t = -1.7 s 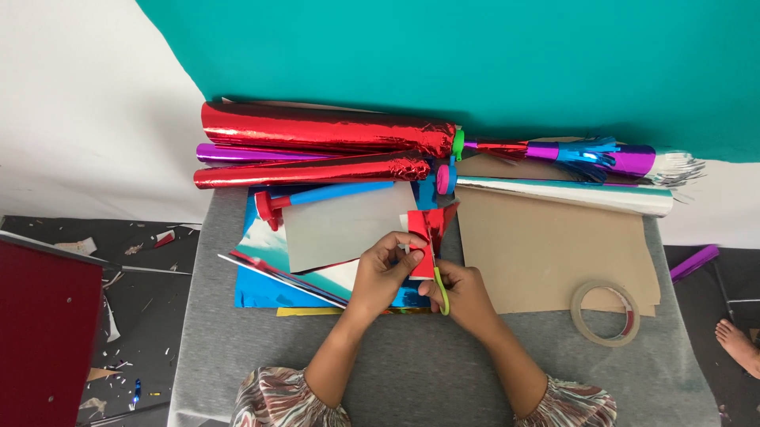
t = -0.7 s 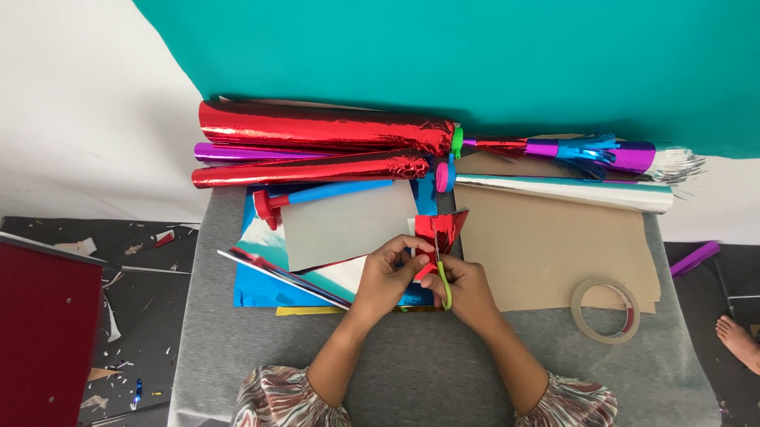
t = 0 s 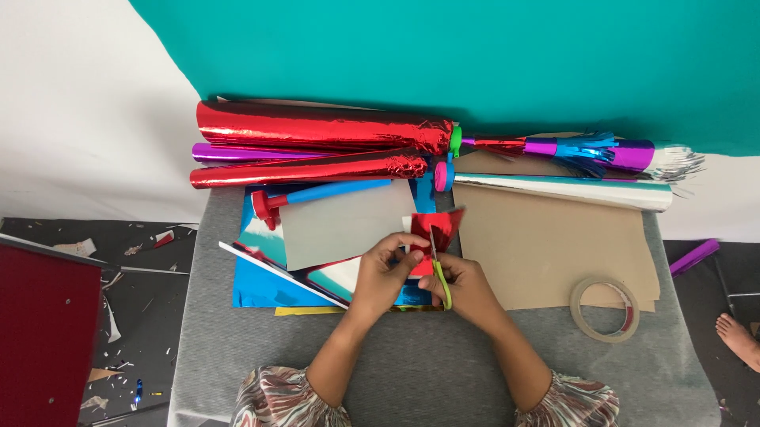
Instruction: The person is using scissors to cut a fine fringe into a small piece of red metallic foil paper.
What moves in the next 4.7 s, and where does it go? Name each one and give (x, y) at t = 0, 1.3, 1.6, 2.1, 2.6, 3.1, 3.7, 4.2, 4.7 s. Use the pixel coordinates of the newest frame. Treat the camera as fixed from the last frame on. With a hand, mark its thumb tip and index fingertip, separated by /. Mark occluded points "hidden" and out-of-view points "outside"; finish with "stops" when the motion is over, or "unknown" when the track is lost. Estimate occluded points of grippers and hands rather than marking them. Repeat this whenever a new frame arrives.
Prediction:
green-handled scissors: (437, 266) (472, 253) (474, 253) (471, 255) (423, 284) stops
small red foil piece: (429, 241) (434, 240) (435, 242) (430, 247) (392, 224) (397, 228) (393, 225) (398, 229) (402, 233)
left hand: (421, 252)/(428, 240) (425, 256)/(397, 222) (421, 247)/(409, 231) (417, 244)/(418, 247) (377, 224)/(380, 224) (384, 228)/(385, 228) (382, 229)/(381, 226) (387, 232)/(386, 227) (393, 235)/(391, 230)
right hand: (420, 278)/(426, 282) (433, 254)/(454, 258) (432, 254)/(456, 259) (431, 257)/(451, 261) (407, 299)/(410, 298) (400, 303)/(409, 305) stops

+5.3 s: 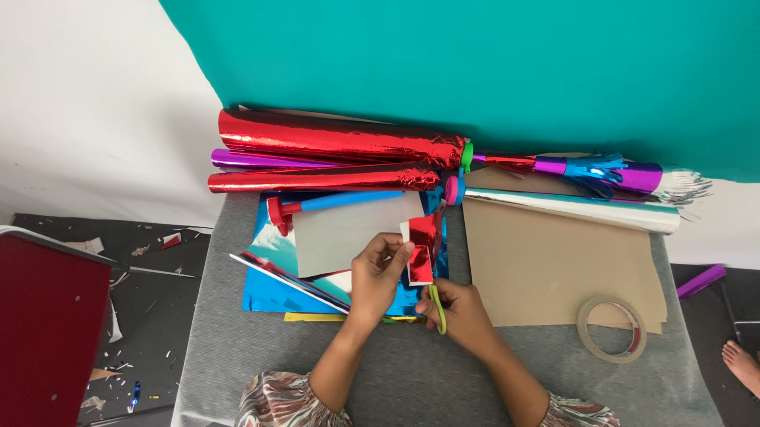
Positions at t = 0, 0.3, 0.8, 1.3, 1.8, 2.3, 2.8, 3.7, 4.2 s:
small red foil piece: (420, 247) (423, 249) (427, 252) (432, 255) (435, 256) (436, 258) (421, 245) (410, 240) (406, 239)
left hand: (412, 248)/(411, 246) (413, 250)/(413, 247) (416, 253)/(416, 252) (421, 257)/(421, 254) (425, 258)/(423, 259) (425, 258)/(425, 260) (408, 244)/(408, 244) (401, 243)/(397, 239) (398, 241)/(394, 239)
right hand: (415, 308)/(423, 308) (415, 306)/(422, 307) (417, 304)/(422, 302) (421, 302)/(427, 302) (424, 295)/(428, 299) (426, 291)/(429, 296) (424, 309)/(423, 309) (411, 321)/(421, 324) (410, 315)/(418, 321)

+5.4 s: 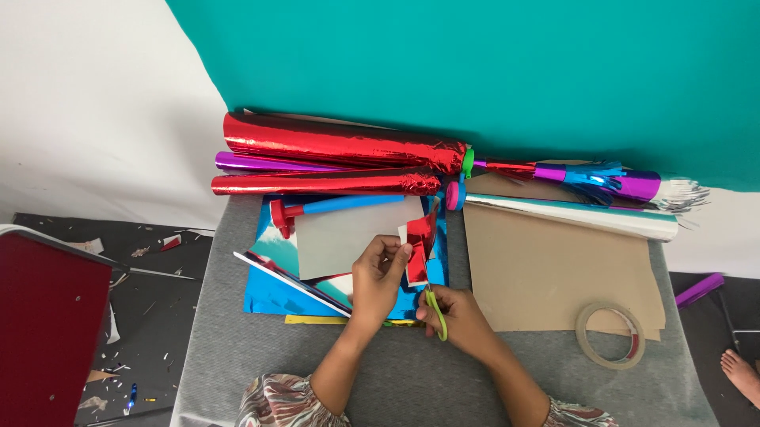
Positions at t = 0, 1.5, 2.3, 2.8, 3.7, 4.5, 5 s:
small red foil piece: (417, 248) (429, 257) (434, 259) (437, 260) (430, 260) (407, 244) (408, 244)
left hand: (411, 249)/(408, 247) (419, 259)/(418, 258) (425, 260)/(425, 263) (427, 260)/(427, 263) (420, 256)/(420, 256) (400, 245)/(395, 240) (401, 245)/(397, 242)
right hand: (413, 315)/(421, 318) (418, 307)/(421, 307) (420, 299)/(428, 306) (424, 295)/(426, 301) (431, 298)/(427, 309) (413, 318)/(417, 329) (413, 319)/(417, 328)

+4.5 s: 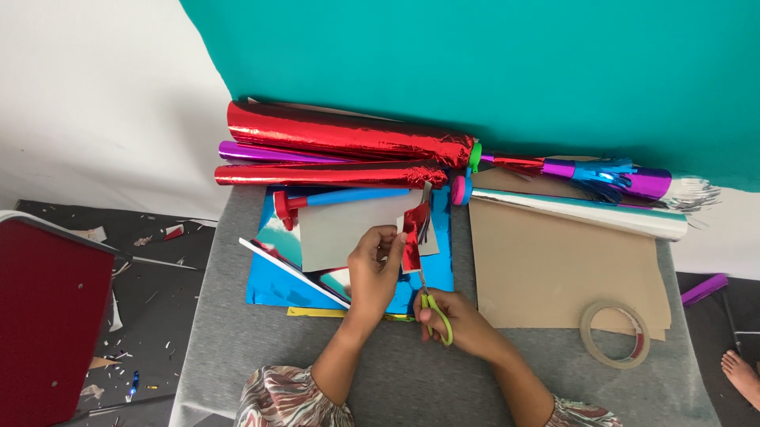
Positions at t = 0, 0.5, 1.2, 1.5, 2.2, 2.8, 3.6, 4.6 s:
green-handled scissors: (427, 298) (428, 296) (429, 294) (430, 294) (432, 291) (434, 289) (437, 287) (442, 281)
small red foil piece: (412, 237) (413, 238) (412, 237) (413, 238) (419, 242) (424, 244) (427, 249) (435, 252)
left hand: (405, 238)/(400, 233) (406, 238)/(402, 235) (404, 238)/(400, 234) (405, 240)/(403, 236) (413, 244)/(410, 241) (416, 246)/(414, 244) (420, 250)/(420, 247) (428, 253)/(427, 256)
right hand: (416, 311)/(420, 323) (416, 313)/(420, 321) (413, 314)/(419, 319) (412, 314)/(420, 318) (414, 308)/(419, 313) (416, 307)/(422, 309) (419, 302)/(425, 305) (423, 292)/(428, 299)

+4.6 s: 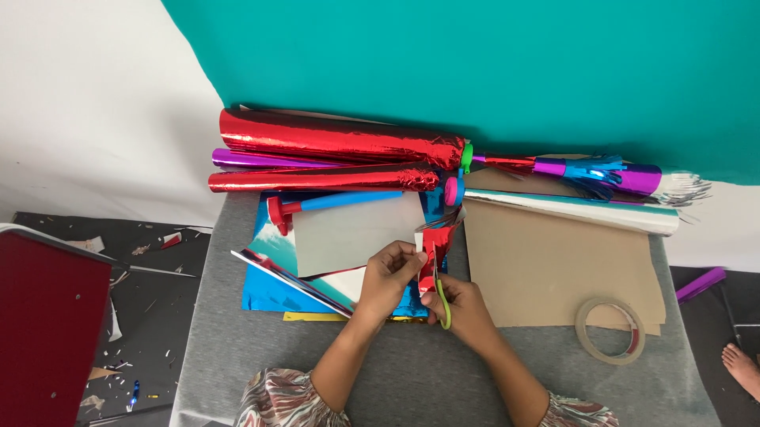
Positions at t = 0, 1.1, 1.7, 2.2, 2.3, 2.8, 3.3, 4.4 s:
green-handled scissors: (438, 283) (443, 280) (425, 301) (426, 298) (426, 297) (427, 296) (428, 293) (432, 291)
small red foil piece: (431, 255) (436, 254) (405, 238) (409, 240) (409, 239) (411, 242) (414, 246) (422, 250)
left hand: (424, 255)/(424, 258) (430, 262)/(430, 262) (398, 240)/(395, 238) (402, 244)/(399, 242) (401, 242)/(398, 240) (404, 245)/(401, 243) (408, 247)/(406, 246) (414, 251)/(413, 251)
right hand: (420, 294)/(425, 302) (424, 288)/(431, 300) (413, 324)/(419, 325) (409, 319)/(420, 324) (409, 318)/(419, 322) (410, 318)/(418, 319) (411, 315)/(420, 318) (414, 306)/(421, 312)

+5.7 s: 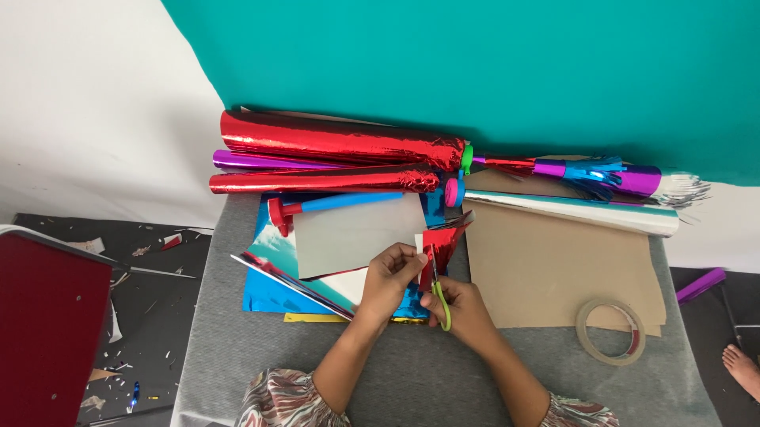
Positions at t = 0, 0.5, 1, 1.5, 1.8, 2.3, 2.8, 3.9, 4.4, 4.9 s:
green-handled scissors: (437, 285) (440, 284) (442, 284) (443, 282) (444, 282) (441, 282) (442, 280) (443, 293) (429, 300) (428, 301)
small red foil piece: (435, 254) (436, 254) (440, 255) (443, 257) (443, 257) (443, 258) (443, 258) (416, 242) (411, 234) (410, 234)
left hand: (422, 259)/(425, 260) (425, 262)/(427, 263) (428, 261)/(430, 263) (430, 265)/(431, 266) (430, 265)/(431, 265) (428, 265)/(430, 266) (428, 266)/(430, 268) (406, 247)/(408, 246) (402, 244)/(402, 240) (400, 243)/(400, 238)
right hand: (419, 300)/(427, 307) (421, 299)/(426, 304) (423, 290)/(429, 303) (427, 290)/(432, 302) (427, 290)/(433, 303) (423, 291)/(431, 303) (425, 289)/(429, 299) (435, 314)/(431, 314) (415, 325)/(425, 327) (412, 330)/(424, 327)

